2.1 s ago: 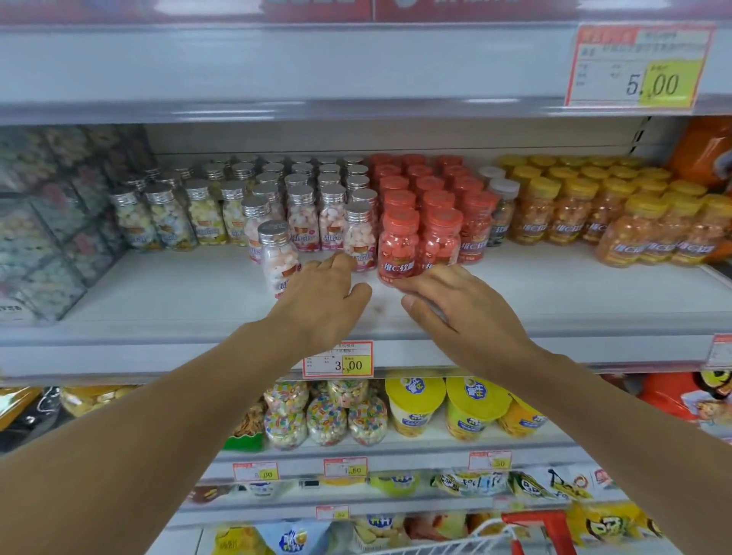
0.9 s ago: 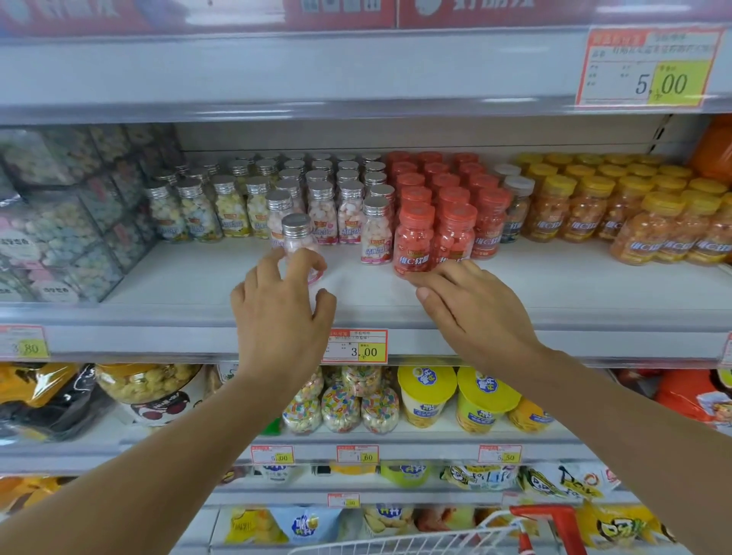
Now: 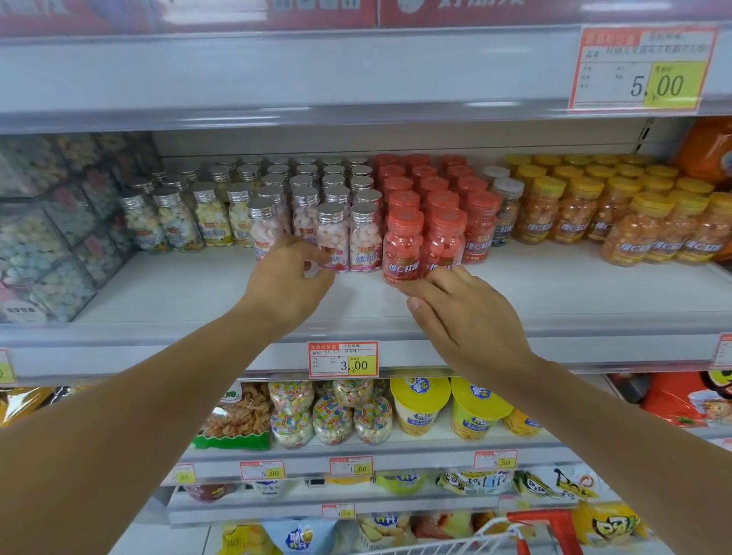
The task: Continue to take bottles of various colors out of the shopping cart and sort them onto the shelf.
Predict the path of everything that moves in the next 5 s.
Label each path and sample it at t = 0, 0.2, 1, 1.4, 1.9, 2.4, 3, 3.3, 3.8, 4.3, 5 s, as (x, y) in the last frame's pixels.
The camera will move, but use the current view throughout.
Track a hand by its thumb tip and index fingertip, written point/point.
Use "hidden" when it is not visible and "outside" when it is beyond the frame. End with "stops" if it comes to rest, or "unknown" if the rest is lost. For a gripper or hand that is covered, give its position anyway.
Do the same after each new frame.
silver-capped bottle of pink candy: hidden hidden hidden hidden hidden outside outside outside outside outside (171, 335)
silver-capped bottle of pink candy: hidden hidden hidden hidden hidden hidden outside outside outside outside (308, 308)
left hand: (328, 266)/(330, 258) (328, 274)/(333, 255) (350, 278)/(355, 254) (301, 350)/(319, 327) outside outside outside outside outside outside (186, 351)/(192, 355)
right hand: (416, 292)/(400, 281) (415, 290)/(401, 281) (417, 292)/(399, 280) (414, 296)/(397, 278) outside outside outside outside outside outside (283, 348)/(318, 291)

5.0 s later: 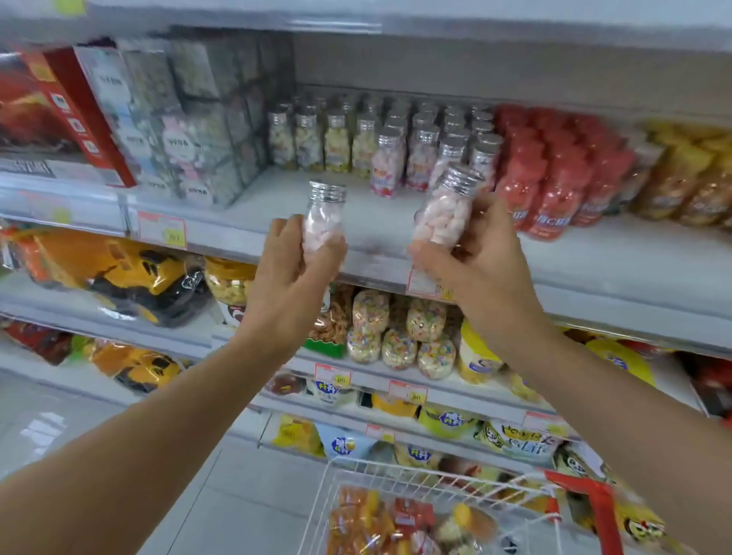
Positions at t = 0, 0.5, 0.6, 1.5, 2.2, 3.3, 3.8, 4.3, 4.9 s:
silver-capped bottle of pink candy: (324, 220) (392, 189) (391, 190) (365, 191) (370, 191) (474, 199) (476, 205) stops
silver-capped bottle of pink candy: (445, 213) (453, 199) (453, 202) (425, 191) (415, 170) stops
left hand: (333, 234)/(330, 243) (401, 204)/(393, 202) (395, 204)/(392, 195) (366, 201)/(365, 199) (367, 199)/(368, 195) (470, 206)/(465, 205) (453, 233)/(446, 197) (359, 495)/(366, 477) outside
right hand: (409, 247)/(448, 206) (419, 218)/(464, 194) (422, 223)/(458, 200) (425, 219)/(428, 221) (414, 217)/(416, 187) (527, 253)/(518, 240) (531, 249)/(516, 246) (434, 445)/(416, 434) outside

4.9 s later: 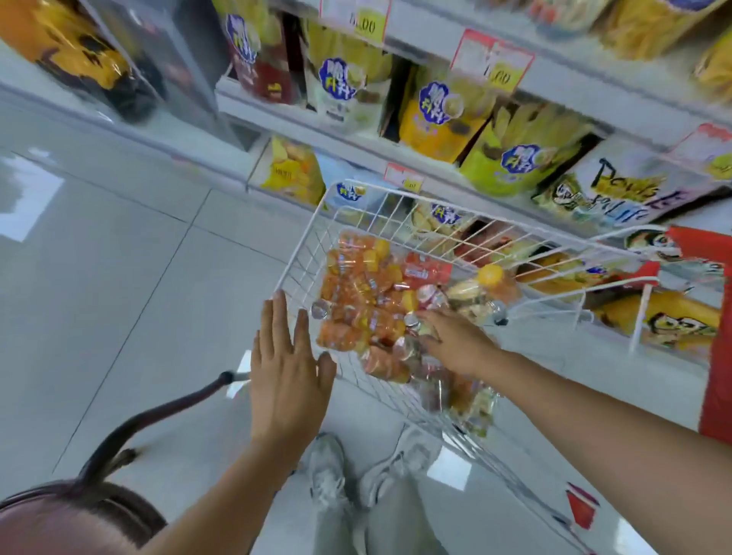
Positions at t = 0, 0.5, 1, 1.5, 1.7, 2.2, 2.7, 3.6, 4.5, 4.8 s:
silver-capped bottle of yellow candy: hidden hidden (388, 302) (378, 305) (379, 304) (375, 278) (341, 33) hidden hidden hidden
silver-capped bottle of yellow candy: hidden hidden hidden (459, 325) (457, 325) (442, 291) (510, 67) hidden hidden hidden
left hand: (325, 345)/(301, 311) (323, 350)/(301, 311) (401, 321)/(382, 285) (386, 318)/(367, 305) (388, 318)/(370, 301) (388, 294)/(365, 281) (385, 102)/(339, 98) unknown
right hand: (417, 335)/(413, 309) (418, 330)/(409, 313) (399, 282)/(388, 267) (457, 330)/(448, 302) (463, 334)/(454, 306) (433, 304)/(429, 272) (463, 120)/(482, 43) unknown

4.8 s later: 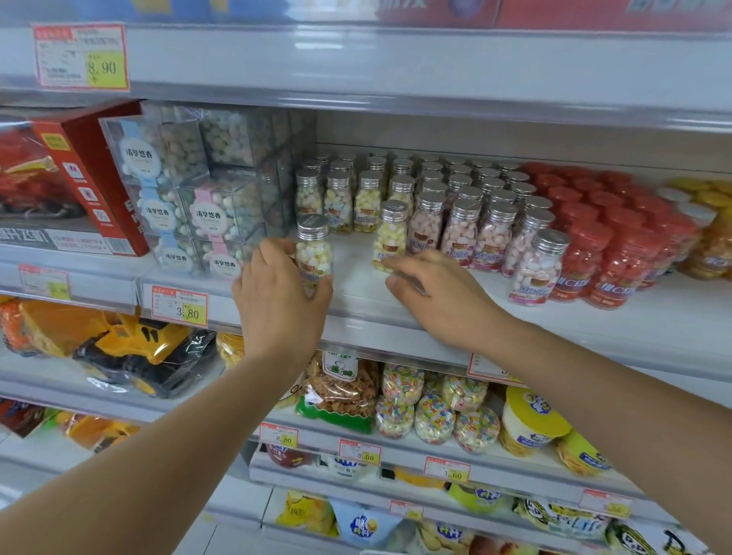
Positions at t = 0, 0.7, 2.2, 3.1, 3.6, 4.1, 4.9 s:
silver-capped bottle of yellow candy: (313, 251) (319, 248) (358, 219) (362, 212) stops
silver-capped bottle of yellow candy: (390, 237) (391, 220) stops
left hand: (324, 271)/(292, 250) (328, 265)/(294, 243) (359, 255)/(356, 233) (379, 260)/(380, 234) (380, 301)/(380, 267) outside outside
right hand: (390, 274)/(381, 256) (389, 260)/(386, 242) (405, 288)/(398, 272) (404, 289)/(398, 273) (421, 303)/(405, 287) outside outside

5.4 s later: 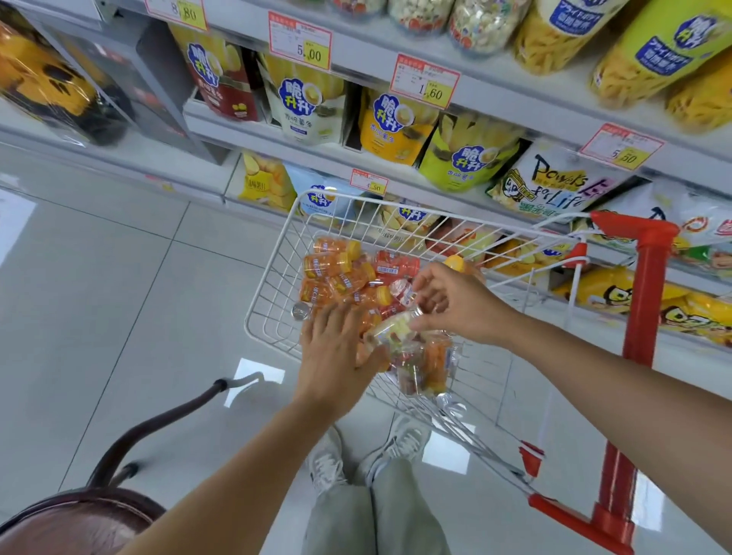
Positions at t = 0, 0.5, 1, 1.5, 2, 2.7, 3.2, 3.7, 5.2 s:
silver-capped bottle of yellow candy: (395, 330) (369, 314) (370, 309) (352, 241) hidden hidden hidden hidden hidden
silver-capped bottle of yellow candy: (433, 329) (433, 329) (432, 325) (411, 230) hidden hidden hidden hidden hidden
left hand: (386, 338)/(368, 304) (377, 322)/(359, 303) (378, 319)/(363, 310) (363, 243)/(363, 248) outside unknown
right hand: (409, 327)/(413, 294) (438, 315)/(440, 304) (438, 320)/(441, 316) (426, 190)/(416, 211) outside unknown

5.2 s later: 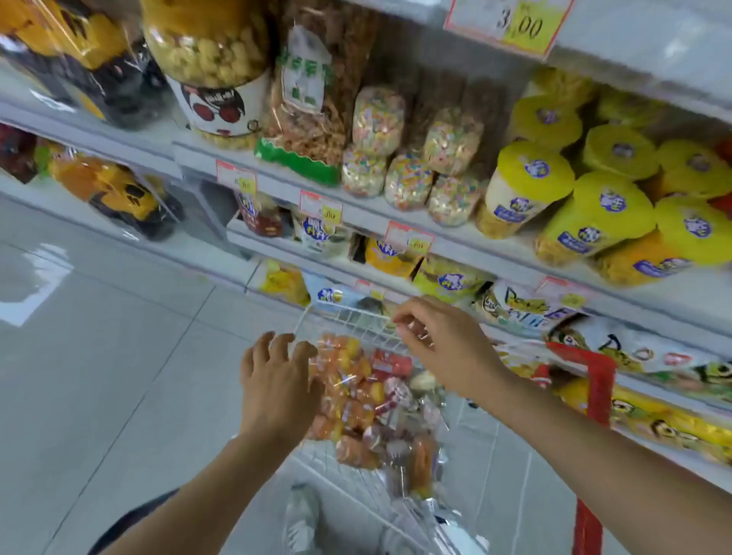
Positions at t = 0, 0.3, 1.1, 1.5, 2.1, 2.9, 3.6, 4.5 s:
clear white-capped bottle of mixed candy: (397, 467) (397, 467) (393, 470) (362, 436) (319, 426) (339, 352) hidden outside
clear white-capped bottle of mixed candy: (383, 435) (383, 435) (383, 435) (381, 437) (377, 441) (400, 334) outside outside
left hand: (318, 376)/(315, 349) (310, 435)/(295, 394) (302, 450)/(294, 438) (332, 447)/(320, 416) (335, 438)/(319, 431) (354, 352)/(335, 363) outside outside
right hand: (397, 324)/(392, 318) (400, 414)/(398, 389) (384, 452)/(400, 443) (369, 414)/(375, 405) (380, 456)/(365, 424) (407, 349)/(415, 332) outside outside

